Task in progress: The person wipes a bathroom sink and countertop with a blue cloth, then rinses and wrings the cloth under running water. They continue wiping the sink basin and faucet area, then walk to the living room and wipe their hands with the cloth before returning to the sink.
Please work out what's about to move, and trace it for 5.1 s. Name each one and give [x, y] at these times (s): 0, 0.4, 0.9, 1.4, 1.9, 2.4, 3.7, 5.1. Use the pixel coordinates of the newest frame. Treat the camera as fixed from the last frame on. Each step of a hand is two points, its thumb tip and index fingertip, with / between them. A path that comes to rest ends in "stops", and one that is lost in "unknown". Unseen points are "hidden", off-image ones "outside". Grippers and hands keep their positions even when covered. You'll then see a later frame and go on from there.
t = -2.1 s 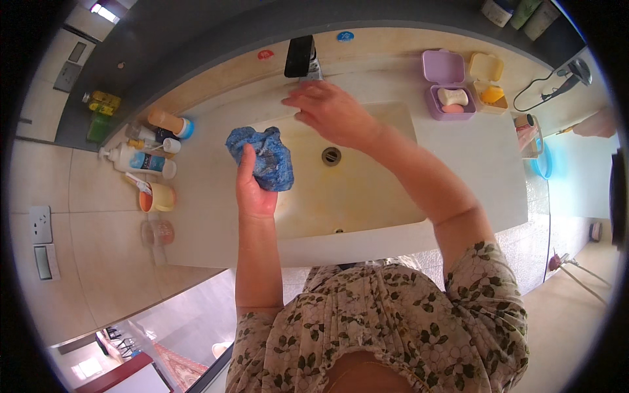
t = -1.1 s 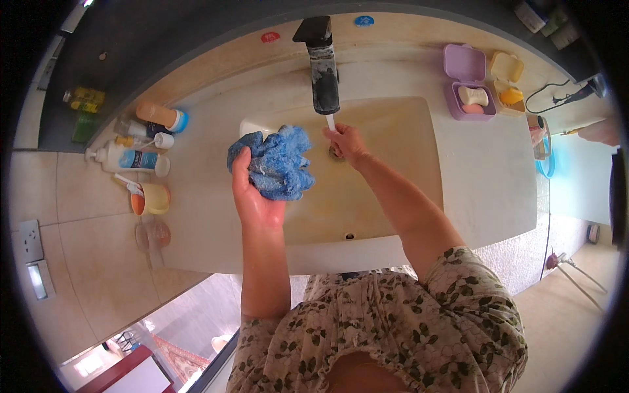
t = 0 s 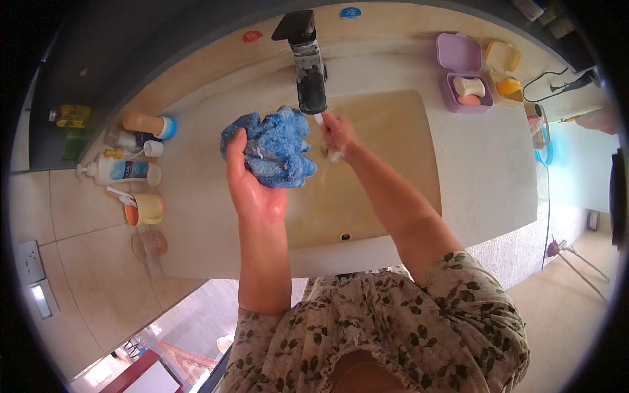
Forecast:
blue cloth: [273, 147] [261, 145] [256, 147] [259, 148] [255, 153] [256, 155] [262, 153] [264, 151]
left hand: [236, 130]/[254, 116] [221, 131]/[241, 117] [214, 135]/[232, 118] [220, 140]/[229, 121] [216, 149]/[227, 124] [221, 148]/[229, 127] [229, 147]/[236, 124] [230, 144]/[237, 123]
right hand: [321, 118]/[320, 129] [336, 136]/[336, 120] [323, 121]/[320, 125] [337, 123]/[339, 125] [325, 122]/[322, 126] [314, 128]/[319, 123] [301, 91]/[297, 90] [314, 122]/[313, 125]

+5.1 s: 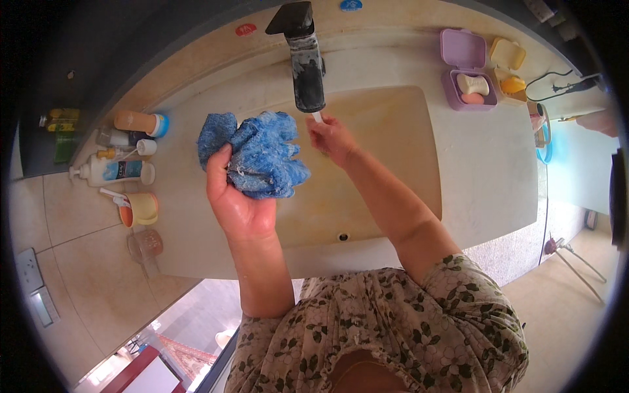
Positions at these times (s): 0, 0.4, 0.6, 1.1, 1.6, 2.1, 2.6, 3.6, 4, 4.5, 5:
blue cloth: [258, 153] [257, 154] [257, 155] [255, 156] [251, 158] [253, 156] [253, 156] [260, 154] [265, 148] [306, 143] [380, 171]
left hand: [221, 147]/[228, 124] [222, 147]/[228, 126] [222, 146]/[227, 125] [219, 148]/[224, 126] [215, 155]/[223, 127] [217, 155]/[225, 127] [218, 155]/[227, 128] [225, 149]/[232, 125] [236, 137]/[240, 119] [291, 127]/[286, 114] [317, 105]/[324, 105]
right hand: [310, 118]/[309, 121] [309, 123]/[315, 124] [308, 129]/[310, 123] [318, 136]/[317, 121] [307, 118]/[310, 122] [306, 121]/[311, 124] [304, 121]/[306, 123] [286, 101]/[292, 106] [295, 96]/[293, 104] [311, 118]/[295, 121] [384, 152]/[374, 148]

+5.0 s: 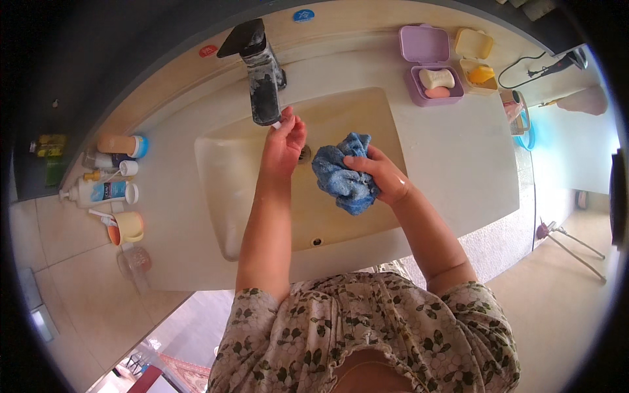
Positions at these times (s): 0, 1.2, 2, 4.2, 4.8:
blue cloth: [345, 175] [310, 158] [281, 152] [290, 158] [258, 153]
left hand: [282, 116]/[290, 115] [265, 132]/[294, 122] [258, 140]/[268, 137] [267, 134]/[283, 134] [246, 141]/[259, 137]
right hand: [346, 156]/[338, 152] [314, 117]/[304, 132] [291, 110]/[282, 126] [273, 135]/[280, 135] [260, 163]/[266, 154]

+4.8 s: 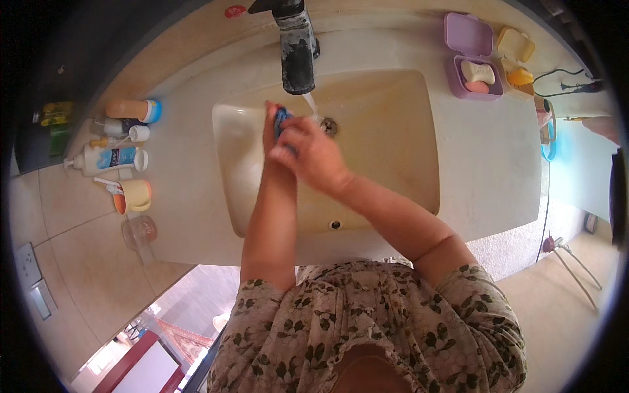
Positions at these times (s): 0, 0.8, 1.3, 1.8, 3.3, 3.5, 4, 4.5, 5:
blue cloth: [281, 123] [315, 116] [307, 123] [313, 118] [318, 117] [294, 135] [311, 116] [295, 127] [360, 125]
left hand: [269, 109]/[284, 106] [276, 106]/[295, 102] [287, 100]/[304, 101] [278, 100]/[293, 98] [303, 96]/[318, 97] [292, 101]/[310, 101] [277, 91]/[293, 93] [281, 93]/[302, 99] [303, 81]/[320, 77]
right hand: [283, 134]/[291, 125] [333, 82]/[321, 90] [302, 107]/[311, 104] [332, 90]/[316, 94] [305, 101]/[312, 95] [291, 121]/[300, 113] [319, 107]/[315, 99] [292, 132]/[299, 124] [381, 93]/[370, 105]

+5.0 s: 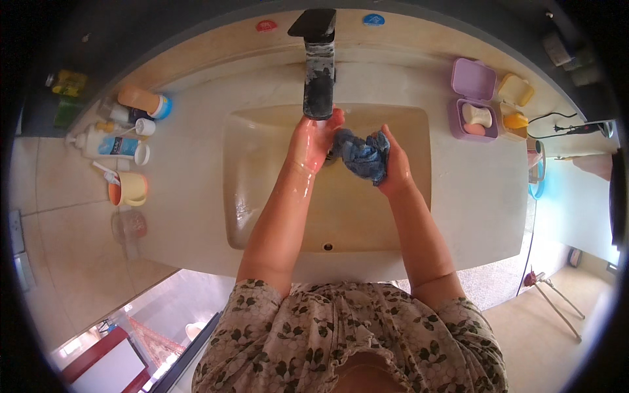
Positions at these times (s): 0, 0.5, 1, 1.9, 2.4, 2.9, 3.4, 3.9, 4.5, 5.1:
blue cloth: [362, 154] [361, 167] [310, 142] [299, 149] [327, 139] [326, 146] [319, 145] [319, 155] [322, 138] [325, 142]
left hand: [314, 106]/[330, 104] [350, 100]/[343, 97] [311, 128]/[312, 121] [297, 129]/[313, 129] [314, 128]/[320, 120] [309, 116]/[320, 119] [292, 127]/[315, 124] [300, 116]/[314, 119] [294, 123]/[321, 121] [317, 114]/[330, 114]
right hand: [385, 126]/[373, 137] [380, 133]/[367, 141] [349, 124]/[338, 119] [300, 139]/[307, 132] [336, 118]/[333, 118] [317, 122]/[329, 118] [331, 104]/[320, 112] [310, 141]/[319, 133] [322, 105]/[322, 98] [315, 129]/[322, 118]

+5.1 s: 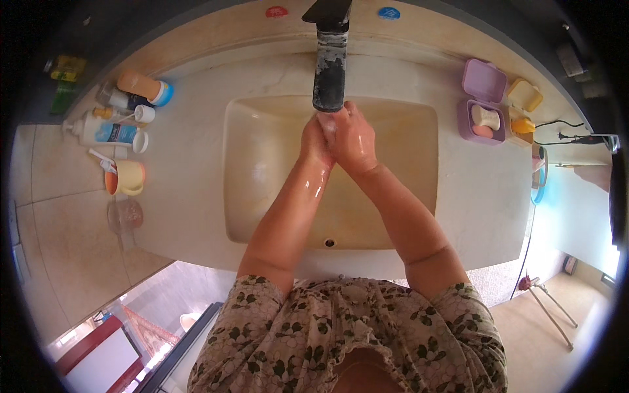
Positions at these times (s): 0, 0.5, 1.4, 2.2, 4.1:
blue cloth: [331, 134] [334, 138] [346, 145] [315, 166] [309, 142]
black faucet lever: [327, 11] [328, 11] [329, 28] stops
left hand: [323, 105]/[337, 106] [326, 108]/[337, 124] [298, 155]/[302, 137] [287, 151]/[331, 146] [321, 142]/[316, 146]
right hand: [321, 120]/[329, 110] [342, 31]/[336, 12] [396, 108]/[388, 102] [329, 199]/[317, 186] [353, 182]/[348, 149]

